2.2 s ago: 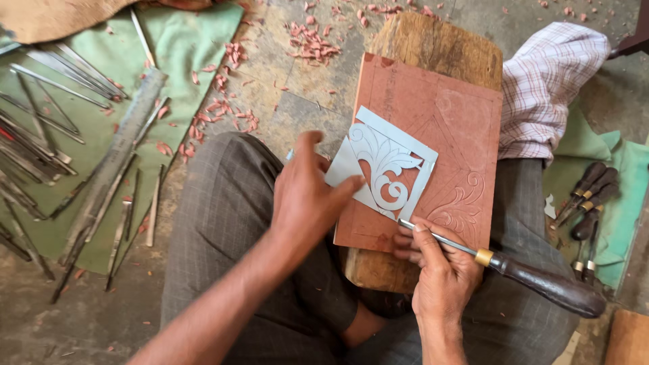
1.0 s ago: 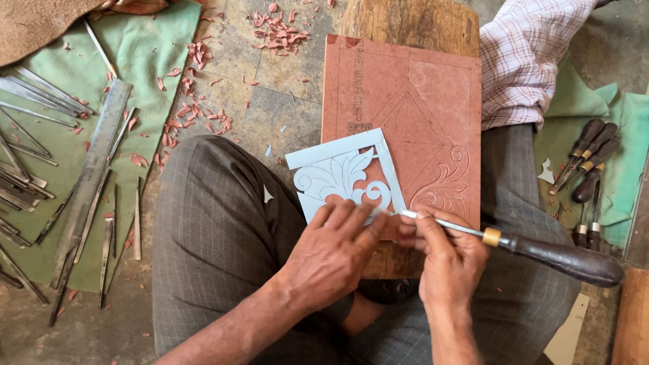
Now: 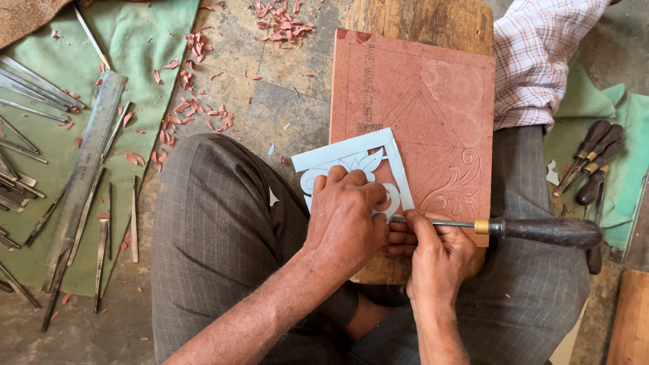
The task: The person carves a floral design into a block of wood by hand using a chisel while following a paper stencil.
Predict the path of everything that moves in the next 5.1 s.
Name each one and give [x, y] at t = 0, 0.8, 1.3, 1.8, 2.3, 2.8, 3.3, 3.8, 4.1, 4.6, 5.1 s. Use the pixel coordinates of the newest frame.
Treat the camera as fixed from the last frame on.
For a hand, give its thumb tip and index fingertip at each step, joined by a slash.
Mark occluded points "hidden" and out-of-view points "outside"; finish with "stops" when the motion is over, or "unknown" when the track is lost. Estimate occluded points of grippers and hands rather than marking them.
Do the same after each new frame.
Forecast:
light blue paper stencil: [353, 174] [351, 173] [351, 174] [350, 175] [351, 177] [352, 183] [355, 189] [356, 193] [356, 191] [366, 188] [366, 188]
dark-handled chisel with brass ferrule: [492, 227] [486, 210] [480, 201] [469, 192] [477, 186] [472, 192] [501, 200] [538, 278] [532, 281] [497, 285] [483, 283]
left hand: [371, 221]/[379, 206] [370, 214]/[378, 205] [374, 209]/[377, 205] [376, 209]/[377, 205] [371, 223]/[378, 203] [365, 257]/[367, 227] [367, 267]/[367, 238] [392, 266]/[400, 231] [399, 266]/[397, 229] [437, 356]/[427, 291] [360, 337]/[366, 318]
right hand: [414, 213]/[403, 211] [409, 211]/[400, 213] [407, 210]/[396, 211] [404, 211]/[392, 214] [409, 213]/[399, 213] [401, 212]/[393, 213] [430, 227]/[421, 226] [462, 301]/[450, 294] [461, 297]/[449, 292] [432, 301]/[422, 294] [415, 300]/[412, 294]

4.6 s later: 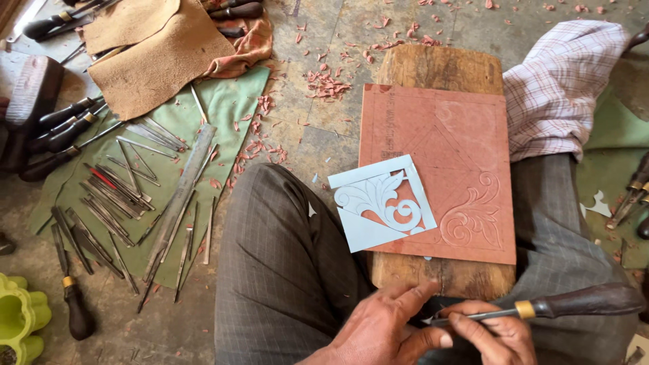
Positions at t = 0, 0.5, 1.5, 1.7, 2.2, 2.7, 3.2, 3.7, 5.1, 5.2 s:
light blue paper stencil: [381, 204] [381, 204] [381, 204] [381, 204] [391, 155] [413, 167] [413, 167] [413, 167] [416, 173] [416, 173]
dark-handled chisel with brass ferrule: [532, 308] [525, 312] [630, 308] [630, 309] [609, 307] [626, 314] [637, 330] [648, 335] [560, 219] [559, 219]
left hand: [439, 344]/[431, 287] [375, 330]/[382, 315] [289, 161]/[277, 139] [343, 163]/[330, 135] [357, 156]/[351, 143] [402, 234]/[382, 213] [385, 219]/[378, 217] [395, 215]/[366, 171] [386, 181]/[365, 160] [385, 180]/[367, 162]
right hand: [462, 322]/[452, 315] [451, 327]/[448, 321] [610, 307]/[599, 301] [620, 307]/[608, 299] [644, 305]/[630, 291] [637, 299]/[612, 291] outside outside [484, 198]/[484, 190] [482, 198]/[480, 193]

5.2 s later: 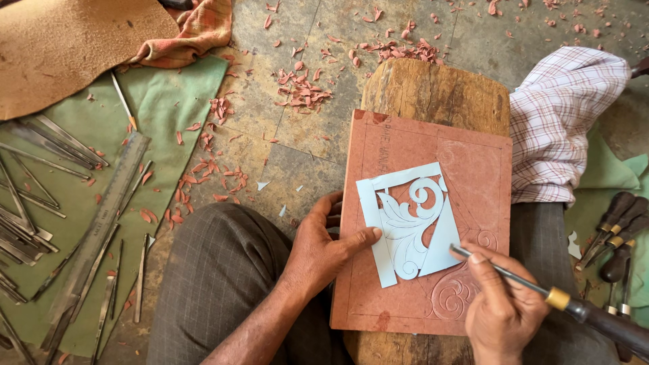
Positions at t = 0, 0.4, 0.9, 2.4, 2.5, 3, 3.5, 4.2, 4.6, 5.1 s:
dark-handled chisel with brass ferrule: [567, 303] [557, 350] [476, 174] [438, 162] [438, 163] [436, 167] [434, 175] [488, 171] [480, 167] [484, 164]
left hand: [375, 233]/[346, 197] [377, 227]/[349, 186] [380, 241]/[366, 200] [376, 227]/[361, 201] [376, 227]/[361, 201] [375, 228]/[361, 201] [374, 227]/[360, 196] [386, 240]/[347, 155] [389, 251]/[384, 189] [391, 255]/[383, 189]
right hand: [479, 260]/[477, 254] [464, 298]/[465, 290] [410, 207]/[403, 211] [397, 208]/[394, 213] [397, 208]/[394, 214] [397, 212]/[393, 221] [396, 220]/[396, 228] [416, 200]/[410, 203] stops

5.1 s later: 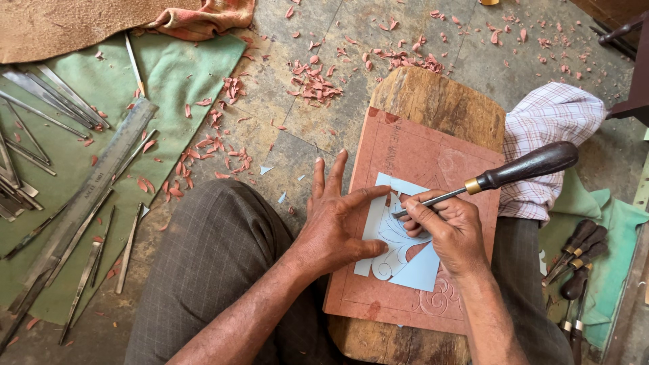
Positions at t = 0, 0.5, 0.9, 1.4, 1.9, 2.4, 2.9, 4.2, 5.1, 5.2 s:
light blue paper stencil: [401, 232] [400, 232] [399, 232] [401, 232] [405, 240] [407, 241] [408, 243] [409, 233] [397, 227] [401, 227]
dark-handled chisel with brass ferrule: [482, 182] [474, 178] [479, 184] [476, 190] [493, 225] [490, 225] [490, 227] [555, 309] [575, 325] [577, 330]
left hand: [385, 258]/[385, 194] [385, 256]/[385, 194] [384, 255]/[388, 198] [384, 237]/[387, 205] [387, 227]/[372, 191] [385, 229]/[357, 176] [385, 223]/[355, 181] [356, 262]/[388, 239] [350, 247]/[335, 214] [346, 232]/[337, 209]
right hand: [412, 205]/[405, 207] [408, 203]/[402, 207] [409, 210]/[403, 211] [414, 228]/[402, 228] [424, 240]/[410, 241] [420, 241]/[408, 246] [421, 241]/[408, 246] [484, 277]/[474, 274] [493, 287]/[486, 279] [494, 291]/[487, 282]

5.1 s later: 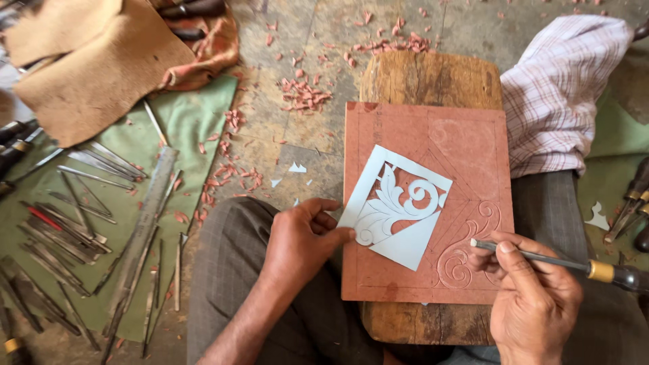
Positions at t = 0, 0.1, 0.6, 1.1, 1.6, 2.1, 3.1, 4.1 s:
light blue paper stencil: [396, 207] [398, 206] [403, 207] [404, 217] [400, 215] stops
dark-handled chisel with brass ferrule: [608, 274] [611, 278] [596, 285] [520, 202] [488, 169] [485, 167] [475, 152] [470, 153]
left hand: [351, 234]/[336, 207] [343, 221]/[335, 202] [356, 221]/[349, 208] [370, 217]/[361, 201] [396, 260]/[380, 219] [397, 260]/[378, 216] [394, 256]/[375, 214] [395, 254]/[377, 214]
right hand: [508, 248]/[500, 241] [508, 252]/[500, 245] [497, 258]/[487, 248] [434, 195]/[427, 193] [413, 183]/[408, 186] [411, 181]/[408, 184] [407, 177]/[402, 185] [408, 184]/[405, 189]

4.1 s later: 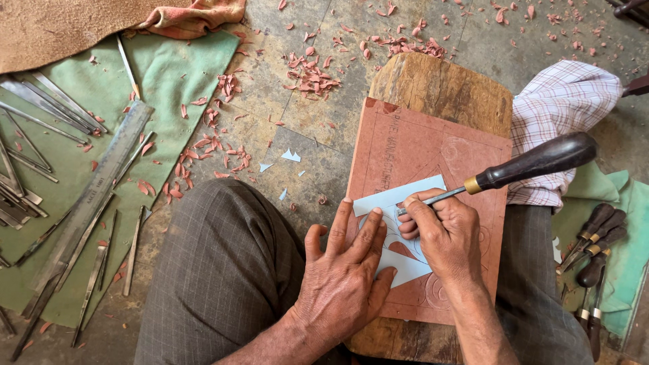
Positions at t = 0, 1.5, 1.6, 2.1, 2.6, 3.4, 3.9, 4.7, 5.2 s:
light blue paper stencil: [401, 231] [402, 232] [403, 233] [404, 234] [416, 238] [426, 233] [426, 225] [372, 203] [329, 156]
dark-handled chisel with brass ferrule: [483, 181] [481, 182] [485, 183] [494, 181] [504, 206] outside outside outside outside
left hand: [390, 273]/[376, 227] [389, 272]/[376, 226] [390, 274]/[377, 226] [390, 274]/[378, 228] [382, 229]/[388, 215] [394, 204]/[393, 189] [389, 206]/[373, 167] [366, 249]/[364, 237] [354, 199]/[358, 192]
right hand: [412, 201]/[406, 204] [415, 213]/[408, 215] [417, 212]/[409, 213] [430, 202]/[414, 208] [439, 211]/[424, 212] [533, 351]/[519, 342] [494, 343]/[485, 330] [484, 349]/[473, 335] [472, 345]/[464, 334]

